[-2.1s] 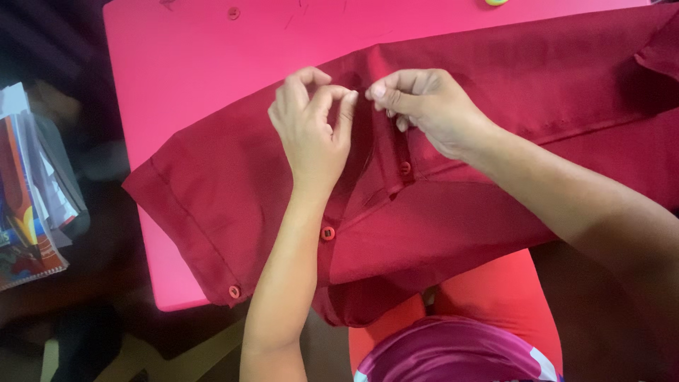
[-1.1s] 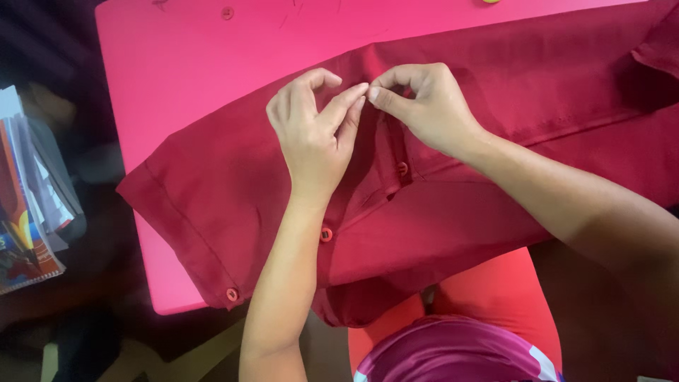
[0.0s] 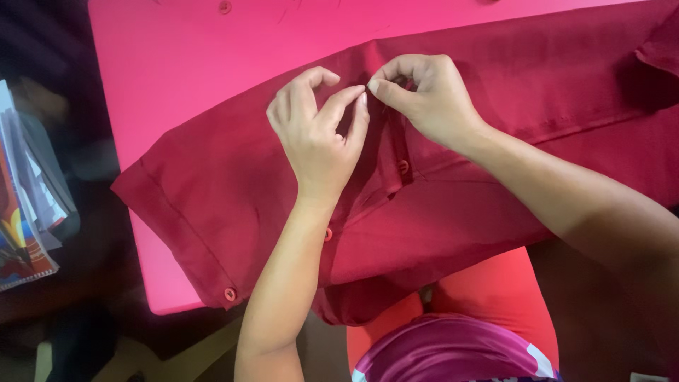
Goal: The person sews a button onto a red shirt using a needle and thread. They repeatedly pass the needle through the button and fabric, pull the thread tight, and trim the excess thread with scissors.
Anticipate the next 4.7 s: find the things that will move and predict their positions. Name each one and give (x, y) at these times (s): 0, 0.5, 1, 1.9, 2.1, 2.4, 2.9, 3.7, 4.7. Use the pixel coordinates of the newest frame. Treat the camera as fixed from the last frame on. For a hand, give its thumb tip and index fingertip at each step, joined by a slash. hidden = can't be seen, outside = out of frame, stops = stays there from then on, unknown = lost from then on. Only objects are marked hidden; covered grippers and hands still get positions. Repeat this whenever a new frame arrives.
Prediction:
left hand: (364, 97)/(357, 92) (363, 95)/(357, 90) (360, 99)/(355, 93) (352, 98)/(346, 94) (344, 89)/(333, 73) (369, 96)/(363, 86) (357, 95)/(359, 79) (355, 94)/(356, 76) (355, 86)/(354, 84)

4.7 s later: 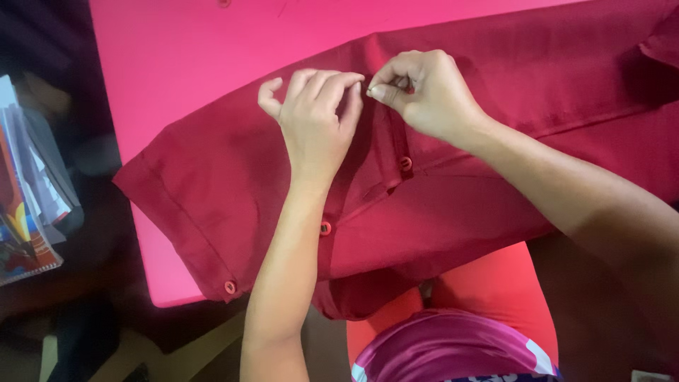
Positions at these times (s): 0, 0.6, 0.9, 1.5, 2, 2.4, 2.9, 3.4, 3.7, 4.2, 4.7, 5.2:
red shirt: (396, 169) (396, 169) (396, 169) (396, 169) (396, 169) (396, 169) (396, 169) (405, 170) (407, 167) (426, 184) (424, 180) (433, 189)
dark red thread: (366, 88) (445, 116) (436, 115) (376, 151) (385, 156) (471, 186) (469, 178) (491, 196) (493, 195) (496, 207) (459, 195) (454, 197)
left hand: (356, 82)/(355, 81) (334, 108)/(338, 113) (189, 70)/(195, 46) (172, 73)/(215, 38) (238, 94)/(283, 64) (254, 90)/(291, 83) (318, 81)/(316, 54) (317, 85)/(312, 82) (314, 83)/(309, 79) (431, 205)/(413, 199) (415, 183)/(408, 181) (431, 185)/(426, 179)
right hand: (374, 90)/(374, 85) (444, 193)/(444, 174) (455, 197)/(461, 196) (489, 220)/(474, 190) (582, 230)/(571, 228) outside/(678, 265) outside outside outside (534, 231)/(547, 213) (483, 202)/(492, 199) (482, 203)/(470, 202)

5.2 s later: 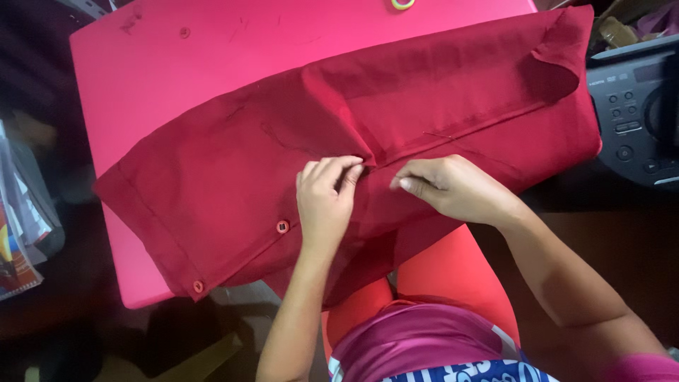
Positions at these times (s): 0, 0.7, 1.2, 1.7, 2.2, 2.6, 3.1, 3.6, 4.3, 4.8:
red shirt: (363, 170) (364, 165) (365, 167) (367, 166) (366, 170) (362, 169) (352, 165) (349, 169) (331, 169) (325, 172)
dark red thread: (382, 176) (371, 144) (372, 143) (371, 131) (368, 133) (363, 101) (352, 115) (368, 116) (393, 131) (497, 142)
sewing needle: (438, 136) hidden hidden hidden hidden hidden (435, 105) (434, 101) (383, 105) (416, 115)
left hand: (360, 167)/(356, 161) (357, 172)/(338, 151) (362, 150)/(355, 149) (360, 130)/(352, 137) (361, 124)/(361, 121) (347, 94)/(341, 107) (312, 80)/(308, 96) (305, 71)/(290, 88) (258, 65)/(252, 82) (254, 73)/(251, 73)
right hand: (405, 179)/(400, 181) (407, 115)/(402, 133) (400, 114)/(394, 135) (393, 118)/(388, 141) (386, 137)/(383, 154) (397, 91)/(386, 113) (385, 128)/(382, 146) (414, 101)/(408, 114) (507, 121)/(501, 127) (676, 118)/(649, 125)

